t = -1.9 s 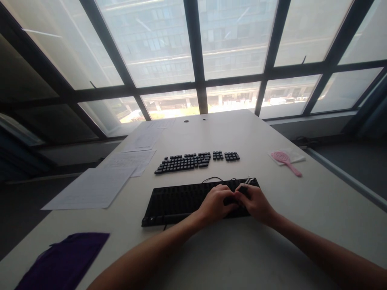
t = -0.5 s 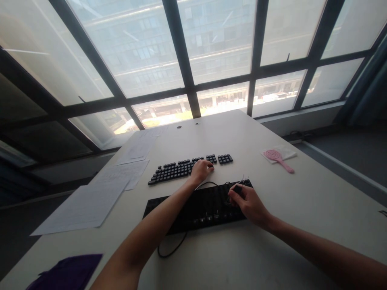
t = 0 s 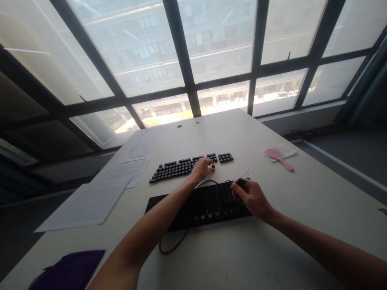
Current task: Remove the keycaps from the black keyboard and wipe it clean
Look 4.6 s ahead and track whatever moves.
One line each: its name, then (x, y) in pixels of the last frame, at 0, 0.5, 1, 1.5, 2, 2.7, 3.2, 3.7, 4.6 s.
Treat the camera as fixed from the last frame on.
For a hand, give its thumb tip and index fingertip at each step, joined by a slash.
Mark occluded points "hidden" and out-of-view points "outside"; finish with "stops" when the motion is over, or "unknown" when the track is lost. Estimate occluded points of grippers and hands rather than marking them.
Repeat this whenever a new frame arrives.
black wire keycap puller: (241, 183) (247, 184) (246, 193) (252, 184) (252, 188) (256, 187) (257, 186) (262, 181) (251, 189)
left hand: (214, 169)/(215, 164) (235, 191)/(240, 194) (236, 195)/(240, 199) (246, 207)/(244, 201) (243, 202)/(244, 193) (247, 205)/(248, 200) (225, 168)/(225, 166) (226, 164)/(224, 163) (250, 210)/(247, 200)
right hand: (231, 185)/(233, 192) (241, 188)/(241, 191) (239, 199)/(241, 204) (243, 188)/(245, 195) (244, 190)/(243, 194) (246, 189)/(246, 195) (248, 188)/(247, 196) (253, 183)/(252, 187) (245, 195)/(248, 199)

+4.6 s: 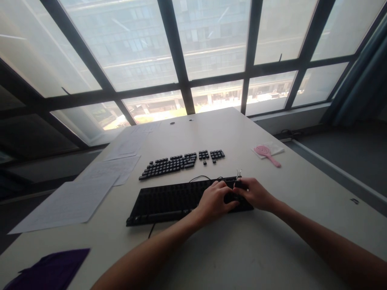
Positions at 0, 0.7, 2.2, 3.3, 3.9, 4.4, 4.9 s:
black keyboard: (189, 200) (188, 202) (189, 202) (189, 202) (188, 201) (185, 207) (185, 206)
black wire keycap puller: (239, 184) (242, 184) (247, 178) (250, 173) (243, 185) (244, 181) (246, 178)
small black keycap: hidden hidden (235, 187) (217, 161) stops
left hand: (238, 204)/(235, 195) (240, 200)/(238, 195) (234, 190)/(232, 185) (222, 164)/(222, 161) (236, 191)/(238, 191) (244, 198)/(241, 192) (240, 193)/(239, 186)
right hand: (234, 190)/(236, 193) (235, 185)/(237, 192) (238, 179)/(239, 189) (242, 176)/(242, 182) (238, 190)/(238, 196) (239, 185)/(240, 191) (238, 180)/(239, 186)

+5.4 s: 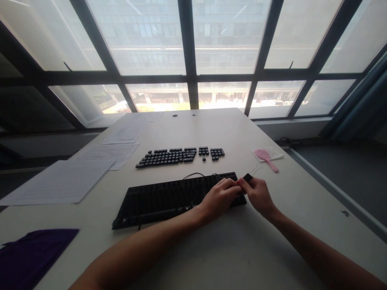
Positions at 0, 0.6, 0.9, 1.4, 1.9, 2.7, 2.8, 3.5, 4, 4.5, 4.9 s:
black wire keycap puller: (247, 177) (249, 176) (250, 175) (252, 172) (244, 178) (246, 191) (248, 187) (247, 184) (253, 177) (260, 174) (261, 172)
oblong black keycap: hidden hidden hidden hidden hidden hidden hidden hidden hidden (237, 172) (224, 165)
left hand: (240, 193)/(244, 193) (224, 161)/(225, 160) (223, 160)/(223, 158) (227, 160)/(226, 158) (231, 189)/(237, 189) (235, 193)/(241, 191) (239, 197)/(242, 193) (246, 200)/(240, 187) (244, 196)/(246, 193) (236, 171)/(237, 171) (227, 167)/(229, 166)
right hand: (239, 178)/(240, 188) (240, 176)/(238, 184) (241, 175)/(239, 182) (243, 174)/(242, 181) (238, 184)/(241, 191) (241, 195)/(243, 200) (241, 192)/(243, 197) (242, 186)/(239, 187) (245, 178)/(243, 184) (252, 172)/(247, 181) (254, 172)/(248, 180)

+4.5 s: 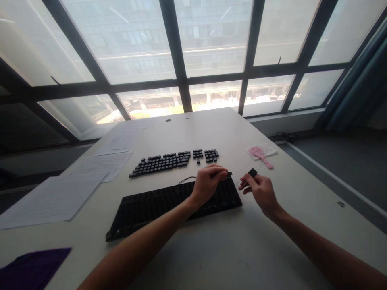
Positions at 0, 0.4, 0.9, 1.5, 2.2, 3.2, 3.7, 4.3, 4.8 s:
black wire keycap puller: (252, 173) (253, 171) (255, 170) (255, 171) (246, 172) (230, 158) (136, 191) (125, 206) (126, 206)
oblong black keycap: (229, 173) (218, 167) (221, 162) (220, 160) (219, 163) stops
small black keycap: hidden hidden hidden hidden hidden hidden hidden (105, 242) (124, 184)
left hand: (228, 172)/(229, 172) (221, 168)/(223, 167) (224, 164)/(224, 163) (222, 161)/(222, 160) (180, 172)/(182, 173) (109, 218)/(115, 216) (110, 247)/(116, 237) (109, 245)/(114, 238) (128, 188)/(129, 182)
right hand: (244, 172)/(241, 181) (246, 171)/(242, 180) (247, 171)/(243, 179) (247, 171)/(243, 179) (238, 173)/(235, 176) (224, 159)/(226, 164) (123, 201)/(132, 205) (114, 215)/(119, 222) (117, 214)/(121, 220)

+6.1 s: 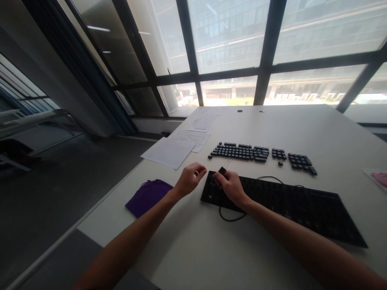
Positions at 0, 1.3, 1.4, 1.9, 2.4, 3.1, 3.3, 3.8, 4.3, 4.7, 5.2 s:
small black keycap: hidden (206, 160) (211, 158) (214, 157) stops
small black keycap: hidden hidden hidden hidden hidden hidden (216, 197) (214, 155) (218, 158) stops
left hand: (206, 171)/(206, 172) (209, 163)/(209, 159) (214, 161)/(214, 157) (216, 159)/(216, 157) (211, 154)/(211, 152) (219, 202)/(221, 198) (219, 201)/(221, 197) (216, 158)/(216, 155) stops

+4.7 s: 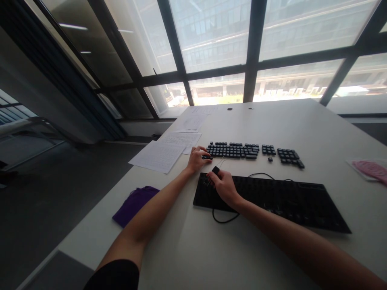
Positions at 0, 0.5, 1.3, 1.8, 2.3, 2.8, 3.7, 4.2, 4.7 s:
black wire keycap puller: (216, 170) (215, 170) (215, 170) (215, 171) (239, 154) (242, 167) stops
long black spacebar keycap: hidden hidden hidden hidden (227, 204) (234, 203) (232, 204) (230, 194) (214, 160)
left hand: (211, 161)/(210, 156) (210, 161)/(210, 157) (211, 161)/(211, 157) (211, 161)/(211, 155) (215, 175)/(217, 174) (235, 211)/(236, 204) (236, 210)/(237, 204) (232, 197)/(231, 194) (213, 165)/(213, 161)
right hand: (209, 172)/(208, 178) (209, 173)/(207, 179) (209, 173)/(207, 179) (208, 174)/(208, 181) (231, 154)/(227, 159) (235, 168)/(232, 173) stops

